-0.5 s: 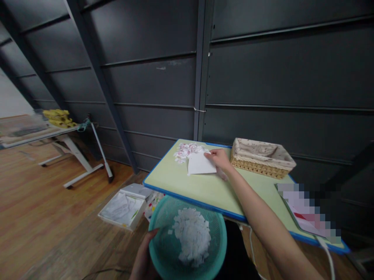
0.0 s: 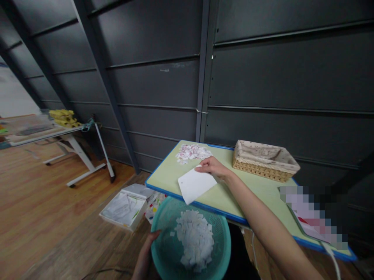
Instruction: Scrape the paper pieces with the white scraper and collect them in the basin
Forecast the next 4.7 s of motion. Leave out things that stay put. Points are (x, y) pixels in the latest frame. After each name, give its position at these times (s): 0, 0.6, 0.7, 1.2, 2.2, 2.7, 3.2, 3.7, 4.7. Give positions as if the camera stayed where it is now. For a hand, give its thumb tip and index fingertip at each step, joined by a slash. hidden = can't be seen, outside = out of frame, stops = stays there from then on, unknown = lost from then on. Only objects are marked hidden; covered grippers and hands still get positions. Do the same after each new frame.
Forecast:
white plastic scraper: (196, 184) (199, 155) (190, 158) (179, 156) (180, 160) (176, 159) (195, 165) (195, 167) (193, 176)
teal plastic basin: (191, 240) (191, 238) (190, 238) (191, 236) (190, 236) (190, 236) (188, 235) (186, 235) (183, 236)
right hand: (196, 171)/(201, 173) (207, 150)/(207, 154) (197, 155)/(197, 157) (185, 152)/(185, 154) (185, 154)/(185, 157) (183, 154)/(181, 156) (202, 157)/(204, 163) (202, 161)/(206, 166) (202, 172)/(208, 171)

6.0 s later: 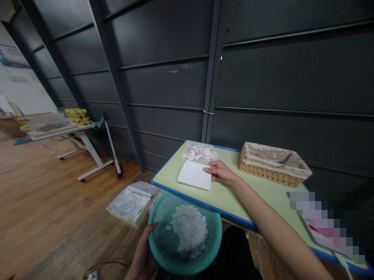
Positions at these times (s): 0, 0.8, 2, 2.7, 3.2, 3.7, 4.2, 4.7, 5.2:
white plastic scraper: (195, 175) (200, 166) (192, 180) (207, 154) (197, 160) (200, 161) (203, 160) (202, 158) (192, 157)
teal plastic basin: (185, 232) (184, 231) (184, 230) (187, 234) (192, 237) stops
left hand: (163, 225)/(166, 218) (162, 223)/(165, 217) (162, 223)/(163, 222) (163, 225)/(167, 222) (167, 227)/(169, 222) (166, 226)/(170, 225) (168, 228)/(172, 221) (167, 226)/(174, 220) (167, 226)/(172, 223)
right hand: (204, 170)/(208, 172) (207, 162)/(211, 166) (198, 174)/(203, 176) (216, 151)/(216, 153) (204, 161)/(203, 159) (207, 159)/(207, 158) (211, 158)/(211, 156) (210, 157)/(209, 155) (199, 154)/(198, 153)

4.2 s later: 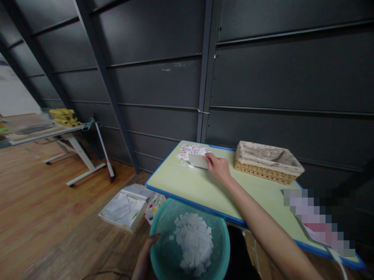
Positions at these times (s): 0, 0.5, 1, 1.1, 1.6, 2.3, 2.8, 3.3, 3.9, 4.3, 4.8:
white plastic scraper: (198, 160) (198, 158) (187, 158) (190, 158) (188, 158) (191, 159) (194, 158) (189, 161) (194, 163) stops
left hand: (163, 234)/(168, 226) (162, 232)/(169, 225) (162, 232)/(168, 228) (162, 231)/(170, 229) (162, 234)/(168, 234) (162, 233)/(169, 233) stops
right hand: (207, 158)/(206, 156) (205, 157)/(205, 155) (194, 155)/(193, 153) (197, 153)/(197, 152) (194, 155)/(194, 153) (198, 154)/(197, 153) (202, 152)/(201, 151) (196, 156)/(194, 155) (201, 154)/(198, 154) stops

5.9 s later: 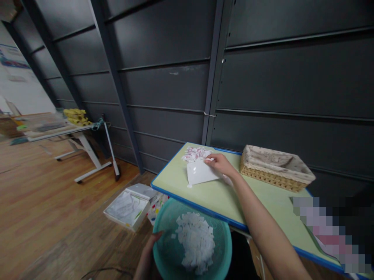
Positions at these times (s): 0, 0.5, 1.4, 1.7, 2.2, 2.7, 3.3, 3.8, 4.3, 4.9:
white plastic scraper: (201, 172) (199, 168) (200, 165) (210, 167) (205, 166) (211, 169) (205, 167) (204, 172) (204, 174) (199, 175)
right hand: (205, 160)/(204, 163) (205, 158)/(204, 160) (205, 157)/(204, 157) (214, 157)/(212, 158) (210, 157)/(209, 158) (214, 159)/(213, 161) (210, 159)/(209, 160) (207, 161)/(206, 162) (207, 164)/(206, 166) (203, 163)/(201, 164)

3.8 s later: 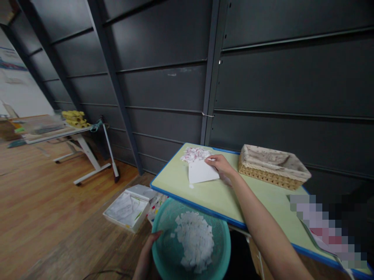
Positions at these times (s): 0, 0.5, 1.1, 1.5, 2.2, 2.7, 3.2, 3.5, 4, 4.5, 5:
white plastic scraper: (202, 172) (202, 174) (198, 175) (202, 160) (201, 162) (200, 163) (200, 161) (199, 164) (199, 174) (201, 161) (209, 162)
right hand: (206, 161)/(205, 162) (205, 164)/(205, 166) (201, 163)/(200, 164) (210, 153)/(208, 153) (207, 155)/(206, 154) (206, 155)/(205, 155) (206, 154)/(204, 154) (204, 156)/(202, 156) (202, 163)/(200, 166) (209, 153)/(207, 155) (215, 153)/(214, 153)

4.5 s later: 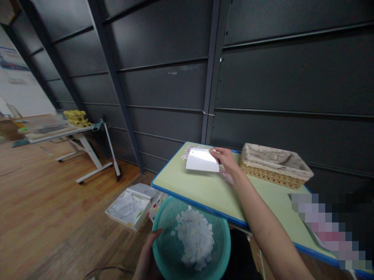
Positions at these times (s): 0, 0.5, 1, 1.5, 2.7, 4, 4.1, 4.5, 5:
white plastic scraper: (202, 160) (210, 161) (210, 162) (209, 161) (208, 166) (210, 169) (213, 169) (214, 170) (212, 178)
right hand: (210, 152)/(208, 154) (216, 152)/(215, 152) (216, 153)/(214, 154) (216, 152)/(214, 153) (212, 155)/(210, 156) (215, 157)/(212, 159) (216, 158)/(213, 160) (216, 158)/(214, 161) (213, 164)/(214, 168)

